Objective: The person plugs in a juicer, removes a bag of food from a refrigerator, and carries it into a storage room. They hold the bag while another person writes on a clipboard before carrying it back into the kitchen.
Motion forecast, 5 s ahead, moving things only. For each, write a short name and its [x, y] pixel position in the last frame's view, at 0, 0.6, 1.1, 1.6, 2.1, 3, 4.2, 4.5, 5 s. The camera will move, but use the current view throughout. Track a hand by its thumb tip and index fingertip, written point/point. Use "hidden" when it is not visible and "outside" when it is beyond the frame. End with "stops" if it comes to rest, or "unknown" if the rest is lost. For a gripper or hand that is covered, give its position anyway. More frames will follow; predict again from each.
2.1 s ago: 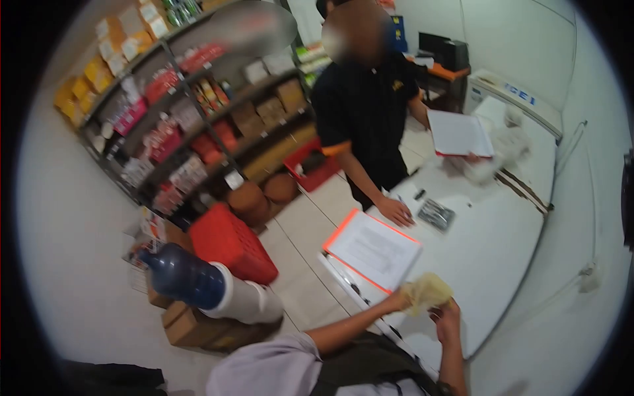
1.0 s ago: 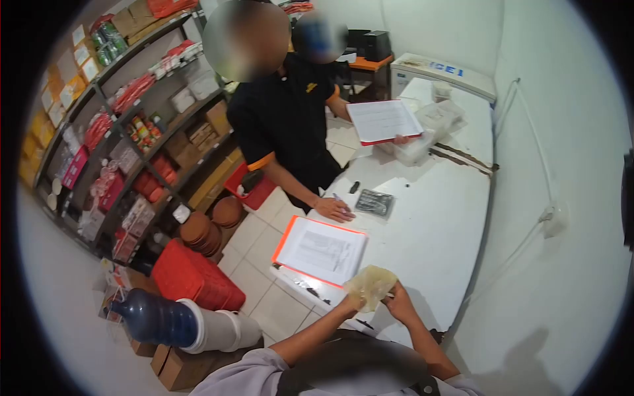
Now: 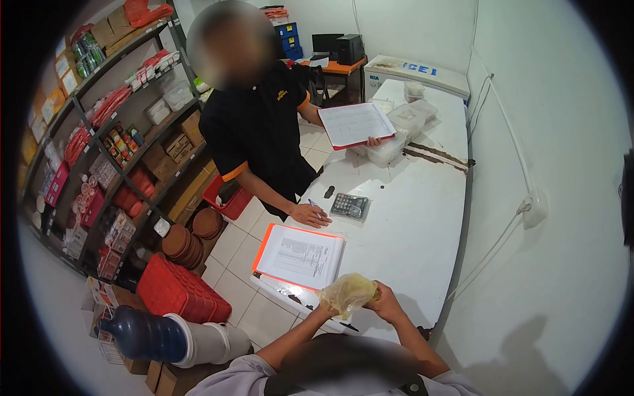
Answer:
clear plastic bag of yellow food: [349, 294] [356, 297] [375, 287] [357, 307] [379, 281] [356, 298] [373, 312] [356, 341] [359, 375]
left hand: [354, 300]/[358, 286] [356, 304]/[359, 287] [364, 294]/[365, 285] [348, 285]/[361, 286] [357, 290]/[361, 281] [350, 289]/[359, 289] [363, 322]/[359, 322] [353, 344]/[356, 336] [357, 377]/[363, 377]
right hand: [359, 304]/[362, 290] [363, 301]/[367, 282] [368, 289]/[368, 277] [364, 304]/[360, 290] [366, 292]/[372, 276] [363, 303]/[362, 292] [386, 298]/[399, 283] [346, 344]/[361, 325] [362, 380]/[360, 383]

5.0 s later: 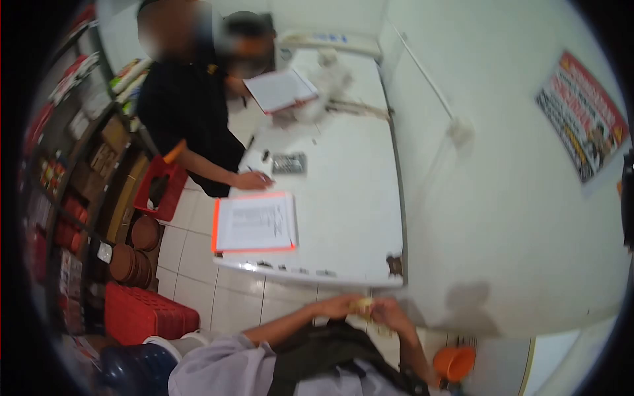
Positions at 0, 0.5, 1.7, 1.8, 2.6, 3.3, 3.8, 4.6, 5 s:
clear plastic bag of yellow food: [364, 306] [385, 333] [409, 307] [405, 306] [406, 315] [431, 344] [466, 378] [441, 388] [429, 380]
left hand: [363, 308]/[367, 309] [399, 330]/[397, 336] [415, 310]/[413, 308] [411, 311]/[410, 302] [417, 313]/[419, 297] [433, 340]/[433, 338] [473, 370]/[472, 366] [452, 380]/[456, 374] [439, 376]/[443, 369]
right hand: [369, 309]/[368, 314] [407, 318]/[405, 321] [405, 315]/[407, 313] [403, 312]/[404, 310] [411, 303]/[402, 308] [431, 343]/[430, 343] [468, 375]/[471, 373] [454, 379]/[454, 372] [444, 370]/[444, 365]

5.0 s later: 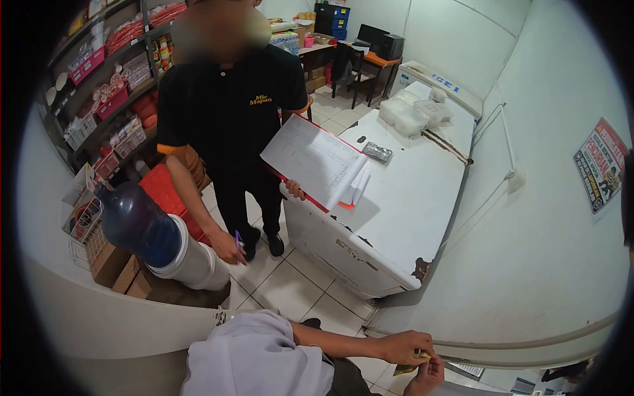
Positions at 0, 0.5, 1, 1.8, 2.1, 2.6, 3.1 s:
clear plastic bag of yellow food: [410, 364] [404, 377] outside outside outside [514, 381] [549, 364]
left hand: [423, 360]/[430, 355] [415, 371]/[420, 365] outside outside outside [514, 372]/[510, 379] [556, 330]/[552, 336]
right hand: [429, 360]/[430, 358] [415, 375]/[420, 371] outside outside outside [520, 383]/[522, 379] [549, 365]/[549, 365]

